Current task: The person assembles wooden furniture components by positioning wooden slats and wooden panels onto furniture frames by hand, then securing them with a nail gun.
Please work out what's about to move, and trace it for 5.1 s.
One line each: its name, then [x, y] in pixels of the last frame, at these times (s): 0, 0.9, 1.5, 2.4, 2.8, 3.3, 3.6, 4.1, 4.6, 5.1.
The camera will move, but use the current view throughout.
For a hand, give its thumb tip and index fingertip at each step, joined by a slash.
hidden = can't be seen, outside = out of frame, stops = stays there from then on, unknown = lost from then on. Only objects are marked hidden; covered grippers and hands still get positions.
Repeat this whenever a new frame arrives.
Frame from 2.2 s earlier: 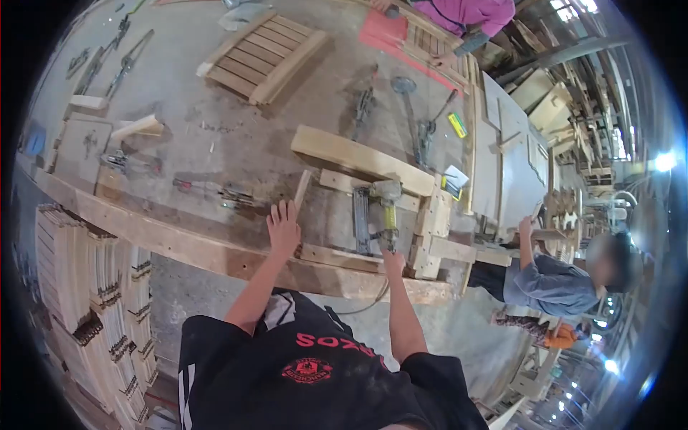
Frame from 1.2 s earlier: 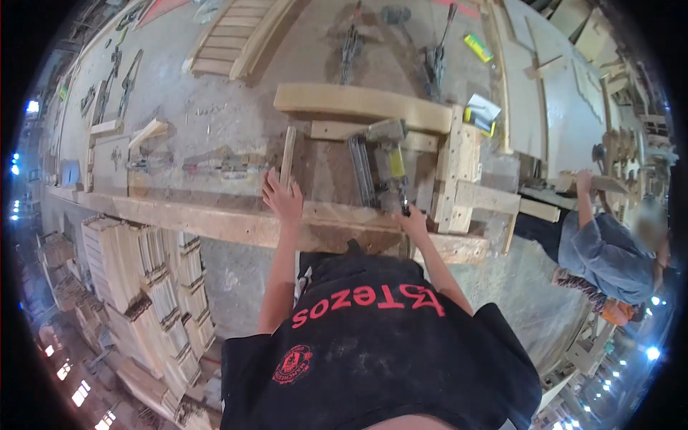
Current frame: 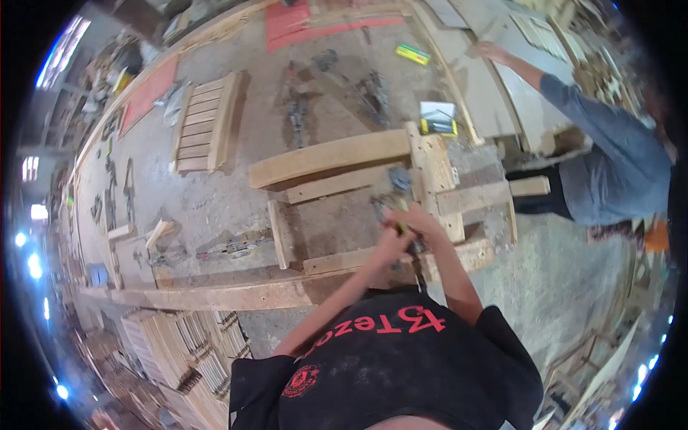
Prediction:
pneumatic nail gun: [398, 210] [468, 203] stops
slatted wooden panel: [206, 124] [209, 122] [219, 150] [348, 214] stops
red-handled metal toggle clamp: [234, 247] [234, 247] [234, 247] [234, 247] [234, 247] [234, 247] [234, 247] [234, 247] [234, 247] [224, 257]
left hand: [413, 232]/[410, 226] [225, 162]/[209, 157] [223, 214]/[206, 186] [276, 222]/[288, 231] [293, 222]/[289, 232] [297, 238]/[291, 246] [288, 252]/[279, 253] [296, 250]/[287, 250] [296, 252]/[287, 253] [178, 256]/[187, 251]
right hand: [392, 210]/[392, 216] [404, 211]/[409, 210] [229, 152]/[232, 164] [358, 274]/[362, 283] [366, 256]/[370, 251] [374, 261]/[375, 254] [371, 256]/[374, 252] stops

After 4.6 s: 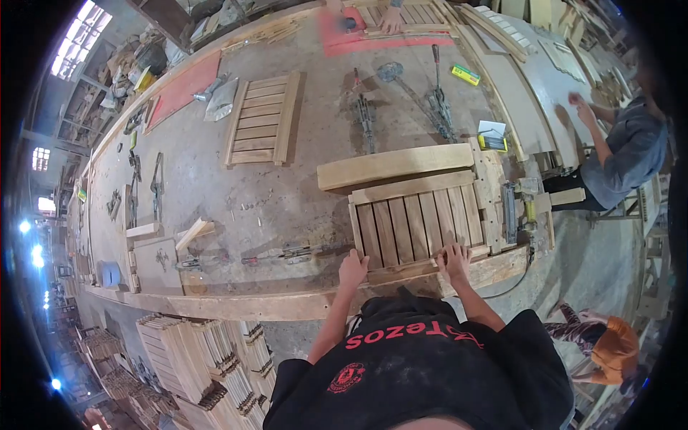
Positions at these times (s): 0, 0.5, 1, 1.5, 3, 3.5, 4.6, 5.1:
pneumatic nail gun: [520, 210] [520, 210] [520, 210] [520, 210] [520, 210] [517, 210] [488, 198] [463, 199]
red-handled metal toggle clamp: [288, 255] [279, 262] [301, 256] [309, 242] hidden [315, 239] [316, 242] [312, 245]
left hand: [368, 257]/[357, 258] [226, 259]/[235, 254] [313, 253]/[306, 265] [326, 231]/[324, 236] [367, 104]/[370, 118] [322, 237]/[317, 246] [324, 227]/[324, 234] [320, 230]/[323, 233]
right hand: [442, 257]/[446, 252] [443, 258]/[447, 253] [442, 259]/[446, 254] [442, 250]/[446, 247] [448, 112]/[451, 114] [525, 203]/[534, 198] [483, 188]/[486, 196] [457, 191]/[460, 197]

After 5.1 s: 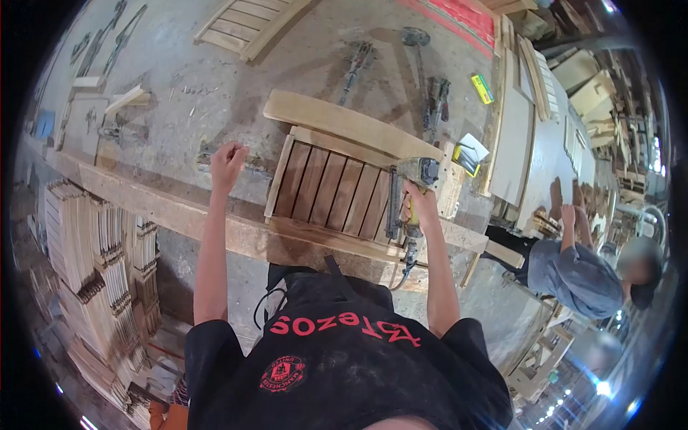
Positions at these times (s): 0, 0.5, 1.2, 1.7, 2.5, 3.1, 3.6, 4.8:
pneumatic nail gun: [410, 196] [362, 171] [328, 167] [294, 242] [323, 255] [368, 265] [377, 265] [457, 242]
left hand: [244, 148]/[245, 152] [237, 146]/[235, 150] [238, 145]/[235, 149] [234, 148]/[229, 154] [236, 145]/[231, 151] [234, 143]/[230, 153] [231, 147]/[229, 156] [237, 129]/[231, 134]
right hand: [408, 184]/[407, 192] [353, 162]/[359, 169] [314, 165]/[321, 171] [296, 259]/[295, 234] [326, 272]/[332, 250] [371, 281]/[374, 256] [381, 281]/[386, 260] [468, 240]/[470, 241]

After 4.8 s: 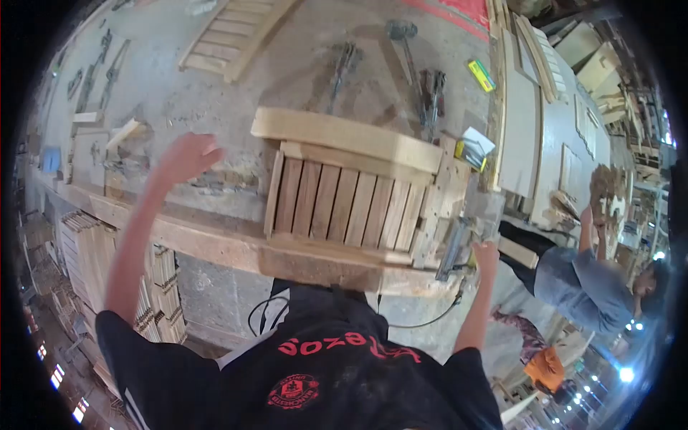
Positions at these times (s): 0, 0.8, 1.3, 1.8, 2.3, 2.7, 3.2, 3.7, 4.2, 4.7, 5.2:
slatted wooden panel: [346, 204] [346, 204] [346, 204] [346, 201] [349, 200] [358, 203] [264, 161] [122, 195] [100, 203] [104, 202] [107, 201]
left hand: [216, 162]/[212, 167] [336, 34]/[351, 48] [365, 75]/[362, 66] [276, 210]/[270, 208] [298, 217]/[277, 201] [306, 227]/[294, 226] [137, 187]/[155, 184] [98, 258]/[111, 246] [91, 265]/[100, 252] [96, 264]/[105, 253] [99, 260]/[109, 249]
right hand: [477, 242]/[479, 242] [450, 98]/[447, 94] [468, 45]/[469, 48] [360, 159]/[387, 146] [402, 189]/[406, 182] [421, 233]/[422, 233] [341, 178]/[347, 171] [115, 121]/[124, 110] [127, 135]/[129, 125] stops

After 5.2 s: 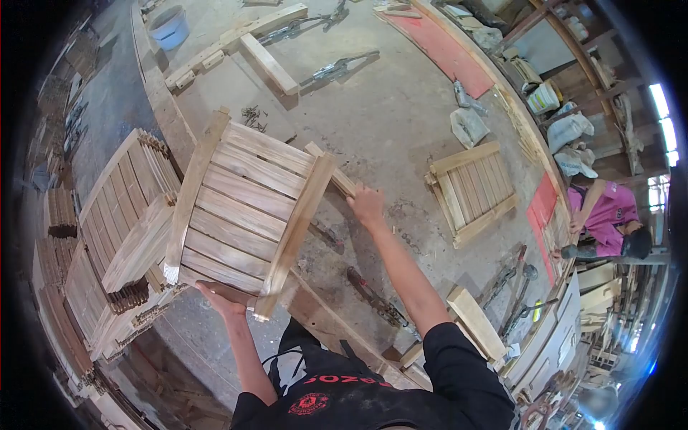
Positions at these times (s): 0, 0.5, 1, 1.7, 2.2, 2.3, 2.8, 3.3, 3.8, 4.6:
slatted wooden panel: [245, 213] [254, 208] [270, 209] [276, 203] [273, 207] [282, 205] stops
slatted wooden panel: [473, 191] [473, 191] [473, 191] [473, 191] [473, 191] [473, 191] [474, 187] [479, 258] [470, 352] [457, 368]
short wooden strip: [412, 353] [412, 353] [412, 353] [412, 353] [412, 353] [412, 353] [412, 353] [412, 353] [419, 348] [430, 341]
left hand: [196, 284]/[209, 270] [200, 278]/[211, 266] [206, 262]/[219, 250] [220, 236]/[227, 232] [221, 243]/[210, 251] [218, 244]/[212, 245] [339, 226]/[344, 232] [437, 268]/[442, 273] [457, 341]/[452, 328] [427, 355]/[422, 349]
right hand: [349, 198]/[360, 189] [348, 199]/[358, 190] [387, 231]/[398, 224] [402, 333]/[406, 329] [415, 319]/[412, 318] [432, 301]/[428, 302] [473, 221]/[482, 234] [478, 301]/[475, 298] [463, 401]/[462, 400] [450, 395]/[452, 394]

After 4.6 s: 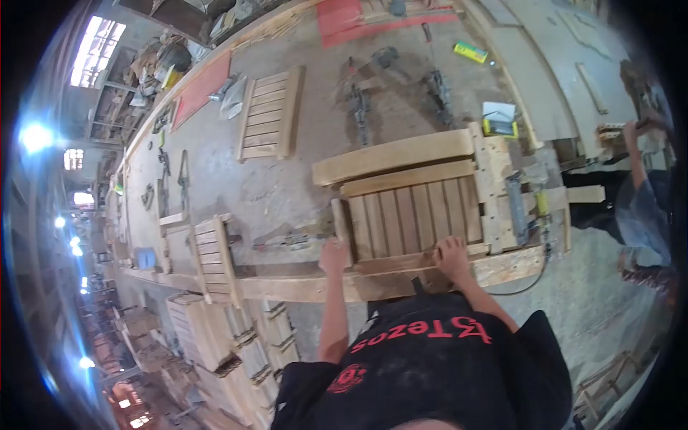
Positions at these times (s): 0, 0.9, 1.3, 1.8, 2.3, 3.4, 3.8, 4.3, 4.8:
pneumatic nail gun: [529, 204] [529, 204] [529, 204] [529, 204] [529, 204] [529, 204] [525, 202] [480, 202] [472, 232]
red-handled metal toggle clamp: [290, 241] [283, 242] [301, 232] hidden hidden hidden [312, 229] [304, 232] [303, 236]
left hand: [344, 242]/[335, 242] [240, 243]/[250, 240] [299, 237]/[296, 245] [308, 228]/[311, 233] [334, 60]/[328, 63] [338, 126]/[346, 136] [316, 238]/[313, 240] [305, 225]/[307, 230] [313, 227]/[314, 233]
right hand: [438, 251]/[442, 247] [438, 249]/[441, 246] [436, 248]/[439, 246] [438, 236]/[442, 239] [415, 15]/[414, 27] [484, 136]/[487, 136] [534, 197]/[544, 189] [472, 188]/[478, 194] [466, 224]/[472, 232]

